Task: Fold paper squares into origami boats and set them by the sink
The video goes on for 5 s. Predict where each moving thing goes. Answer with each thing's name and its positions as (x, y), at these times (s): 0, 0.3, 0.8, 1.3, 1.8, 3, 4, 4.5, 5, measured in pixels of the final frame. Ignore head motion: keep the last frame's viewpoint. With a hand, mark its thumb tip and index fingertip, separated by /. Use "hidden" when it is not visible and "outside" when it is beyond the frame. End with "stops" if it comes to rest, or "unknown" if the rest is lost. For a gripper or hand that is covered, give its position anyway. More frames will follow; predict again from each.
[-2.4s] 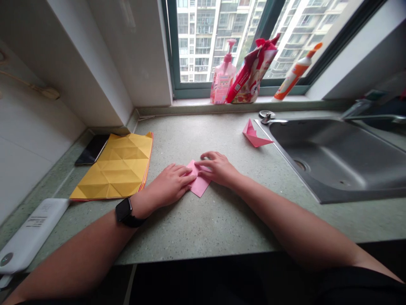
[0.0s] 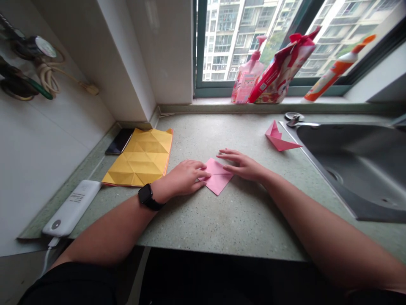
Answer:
pink folded origami paper: (217, 176) (214, 176) (213, 176) (218, 175) (216, 176) (214, 162) (209, 165) (216, 173) (214, 170)
left hand: (206, 182)/(211, 179) (202, 181)/(203, 180) (199, 170)/(196, 171) (207, 185)/(211, 182) (208, 189)/(210, 181) (205, 166)/(205, 156) (196, 169)/(204, 171) (210, 187)/(215, 183) (205, 174)/(205, 179)
right hand: (222, 168)/(215, 158) (219, 173)/(212, 164) (219, 172)/(213, 164) (225, 161)/(219, 160) (223, 170)/(217, 159) (222, 165)/(223, 162) (221, 168)/(221, 169) (216, 182)/(215, 183) (220, 171)/(221, 174)

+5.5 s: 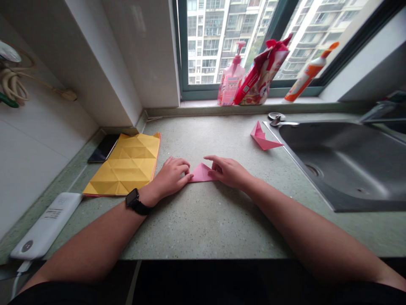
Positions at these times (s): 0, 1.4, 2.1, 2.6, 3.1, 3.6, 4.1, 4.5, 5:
left hand: (192, 176)/(188, 178) (196, 188)/(206, 182) (198, 192)/(205, 182) (196, 187)/(200, 185) (189, 176)/(187, 179) (196, 192)/(203, 184) (193, 186)/(195, 188) (187, 187)/(186, 193) (194, 184)/(195, 176)
right hand: (210, 173)/(202, 161) (205, 178)/(202, 167) (221, 179)/(214, 156) (209, 176)/(205, 161) (210, 176)/(205, 161) (206, 179)/(204, 162) (208, 180)/(205, 159) (216, 179)/(210, 158) (212, 180)/(207, 167)

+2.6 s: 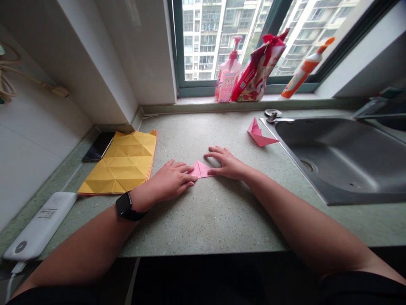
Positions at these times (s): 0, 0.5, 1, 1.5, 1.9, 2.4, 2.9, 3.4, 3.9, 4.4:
left hand: (192, 184)/(197, 182) (186, 173)/(184, 177) (193, 189)/(200, 181) (190, 184)/(192, 185) (183, 184)/(183, 190) (191, 181)/(192, 173) (189, 176)/(190, 172) (190, 177)/(193, 171) (195, 179)/(201, 157) (191, 175)/(197, 154)
right hand: (206, 173)/(202, 158) (207, 173)/(202, 159) (203, 176)/(201, 159) (205, 177)/(202, 156) (213, 176)/(207, 155) (209, 177)/(204, 164) (202, 172)/(200, 169) (201, 171)/(205, 173) (202, 168)/(207, 174) (202, 164)/(202, 169)

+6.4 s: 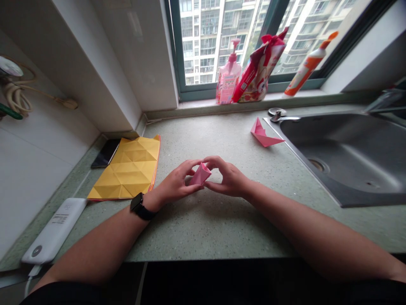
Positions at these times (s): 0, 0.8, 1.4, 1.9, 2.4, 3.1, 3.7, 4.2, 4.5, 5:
left hand: (203, 187)/(205, 164) (204, 182)/(203, 162) (193, 174)/(200, 159) (195, 170)/(198, 164) (198, 179)/(203, 170) (197, 187)/(207, 179) (196, 202)/(204, 195) (194, 201)/(198, 194) (197, 191)/(202, 181) (201, 183)/(202, 168)
right hand: (204, 183)/(202, 165) (206, 181)/(198, 158) (211, 168)/(206, 162) (210, 167)/(207, 165) (206, 171)/(201, 170) (206, 177)/(201, 170) (204, 188)/(201, 169) (204, 188)/(200, 169) (204, 187)/(200, 168) (207, 184)/(202, 167)

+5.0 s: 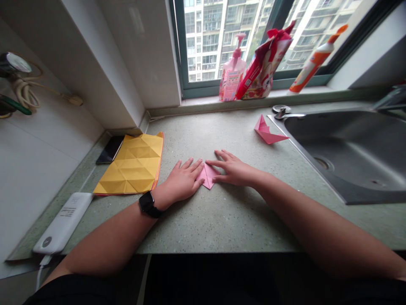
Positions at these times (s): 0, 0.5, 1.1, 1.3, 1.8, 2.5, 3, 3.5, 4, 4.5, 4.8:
pink folded origami paper: (207, 176) (207, 176) (207, 175) (205, 174) (209, 172) (207, 169) (211, 164) (213, 161) (214, 152) (205, 161) (205, 163)
left hand: (204, 179)/(205, 165) (203, 180)/(204, 166) (198, 173)/(201, 159) (204, 183)/(201, 157) (202, 171)/(205, 161) (203, 169)/(206, 169) (194, 168)/(203, 169) (202, 170)/(202, 174) (195, 165)/(193, 169) (202, 174)/(202, 167) (199, 173)/(202, 173)
right hand: (210, 181)/(205, 164) (211, 169)/(210, 155) (209, 170)/(207, 161) (209, 168)/(206, 163) (211, 162)/(211, 165) (209, 169)/(210, 173) (219, 153)/(216, 157) (225, 145)/(224, 149) (235, 138)/(235, 140) (225, 154)/(223, 154) (224, 156)/(222, 157)

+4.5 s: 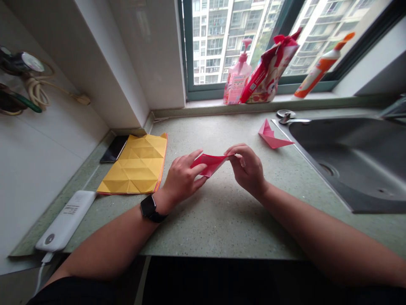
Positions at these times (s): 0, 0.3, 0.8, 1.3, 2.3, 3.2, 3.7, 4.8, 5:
pink folded origami paper: (210, 164) (210, 165) (211, 163) (206, 176) (208, 171) (205, 175) (205, 177) (205, 168) (207, 171)
left hand: (206, 176)/(206, 170) (203, 175)/(206, 176) (203, 169)/(203, 158) (204, 180)/(214, 171) (210, 189)/(217, 176) (205, 209)/(212, 188) (205, 184)/(202, 169) (200, 175)/(201, 178) (203, 178)/(205, 181)
right hand: (231, 157)/(229, 157) (229, 159)/(227, 160) (217, 162)/(218, 160) (214, 167)/(210, 154) (213, 165)/(208, 157) (213, 166)/(208, 158) (214, 167)/(208, 159) (216, 171)/(215, 168) (215, 175)/(212, 171)

